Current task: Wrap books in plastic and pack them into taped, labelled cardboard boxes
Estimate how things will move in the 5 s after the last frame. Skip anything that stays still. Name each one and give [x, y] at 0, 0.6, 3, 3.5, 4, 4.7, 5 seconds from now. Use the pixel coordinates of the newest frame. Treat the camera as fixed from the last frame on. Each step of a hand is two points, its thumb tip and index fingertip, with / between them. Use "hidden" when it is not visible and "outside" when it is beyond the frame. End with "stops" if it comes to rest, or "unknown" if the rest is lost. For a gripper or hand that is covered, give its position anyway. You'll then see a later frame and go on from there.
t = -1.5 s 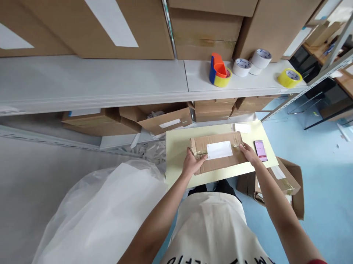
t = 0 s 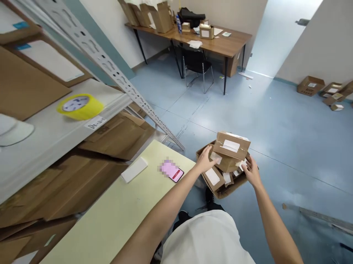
left hand: [217, 160]/[212, 146] [143, 263]/[140, 247] outside outside outside unknown
right hand: [242, 163]/[249, 154] [159, 211]/[165, 198] outside outside unknown

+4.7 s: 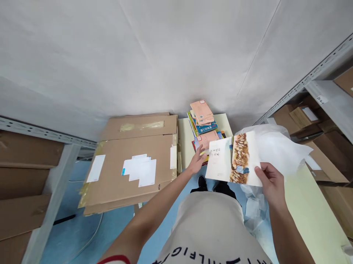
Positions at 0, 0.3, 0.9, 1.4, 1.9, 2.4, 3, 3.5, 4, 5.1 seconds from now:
white illustrated book: [233, 158] [240, 142] [302, 173] outside [348, 220] outside outside outside outside outside
left hand: [206, 153]/[203, 144] [216, 154]/[215, 146] [293, 168]/[285, 157] outside/[346, 201] [326, 205]/[318, 201] [332, 204]/[324, 203] [339, 201]/[329, 201] [342, 197]/[324, 194] [342, 217]/[323, 215] [342, 207]/[331, 207]
right hand: [254, 166]/[254, 169] [260, 167]/[260, 167] [334, 208]/[321, 198] outside outside outside outside outside outside outside

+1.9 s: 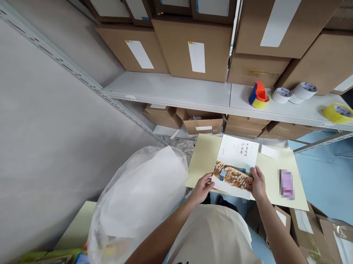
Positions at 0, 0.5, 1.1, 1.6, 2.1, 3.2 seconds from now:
white illustrated book: [235, 166] [238, 166] [233, 162] [235, 161] [243, 159] [241, 155]
left hand: [217, 182]/[218, 174] [218, 175]/[220, 172] [214, 173]/[220, 168] [214, 166]/[215, 165] [227, 179]/[227, 183] [222, 170]/[225, 167]
right hand: [253, 166]/[248, 165] [253, 156]/[258, 139] [244, 142]/[248, 138] [257, 149]/[255, 144] [263, 140]/[261, 139] [255, 139]/[255, 138]

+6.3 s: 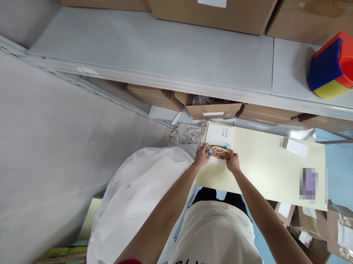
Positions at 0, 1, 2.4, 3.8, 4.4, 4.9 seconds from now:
white illustrated book: [218, 143] [224, 147] stops
orange and blue tape dispenser: [333, 67] [333, 67] [289, 167] stops
white plastic wrapping sheet: [141, 203] [141, 203] [141, 203] [153, 224] outside outside
left hand: [207, 157]/[207, 144] [319, 94]/[306, 73] [290, 180]/[286, 168] [138, 215]/[123, 190] outside [34, 259]/[57, 222]
right hand: [229, 161]/[229, 151] [351, 87]/[348, 82] [293, 176]/[291, 169] unknown

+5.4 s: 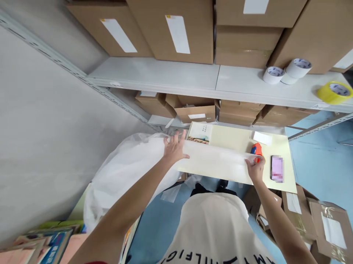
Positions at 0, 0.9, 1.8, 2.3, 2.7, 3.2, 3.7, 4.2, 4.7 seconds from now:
white illustrated book: [199, 134] [199, 134] [198, 134] [210, 125] [232, 156] [234, 164] [236, 164] [246, 161] [224, 159]
white plastic wrapping sheet: [212, 161] [212, 162] [206, 160] [206, 160] [206, 160] [206, 160] [206, 160] [220, 157] [211, 155]
left hand: [188, 156]/[184, 130] [205, 173]/[203, 160] [192, 144]/[192, 142] [202, 136]/[201, 133] [220, 165]/[220, 162] [222, 173]/[223, 162] [223, 173]/[224, 163] [248, 169]/[248, 161] [216, 161]/[218, 160]
right hand: [247, 159]/[255, 156] [231, 175]/[235, 164] [203, 143]/[205, 142] [220, 134]/[222, 132] [240, 164]/[242, 163] [243, 175]/[243, 170] [242, 167]/[244, 167] [246, 168]/[249, 166] [226, 170]/[224, 162]

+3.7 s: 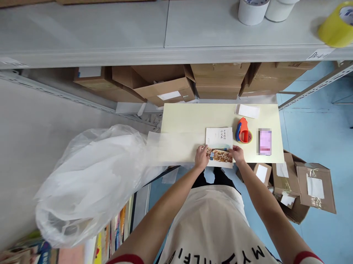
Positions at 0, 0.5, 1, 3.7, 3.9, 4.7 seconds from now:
white illustrated book: [219, 147] [225, 145] [203, 143] [194, 141] [185, 134] [170, 119]
white plastic wrapping sheet: [185, 148] [194, 144] [188, 142] [193, 143] [185, 137] [170, 121]
left hand: [208, 156]/[209, 146] [230, 151]/[231, 142] [197, 147]/[199, 144] unknown
right hand: [227, 148]/[229, 147] [228, 150]/[232, 147] [209, 154]/[206, 146] [208, 153]/[211, 150] [200, 147]/[203, 143] [188, 134]/[190, 128]

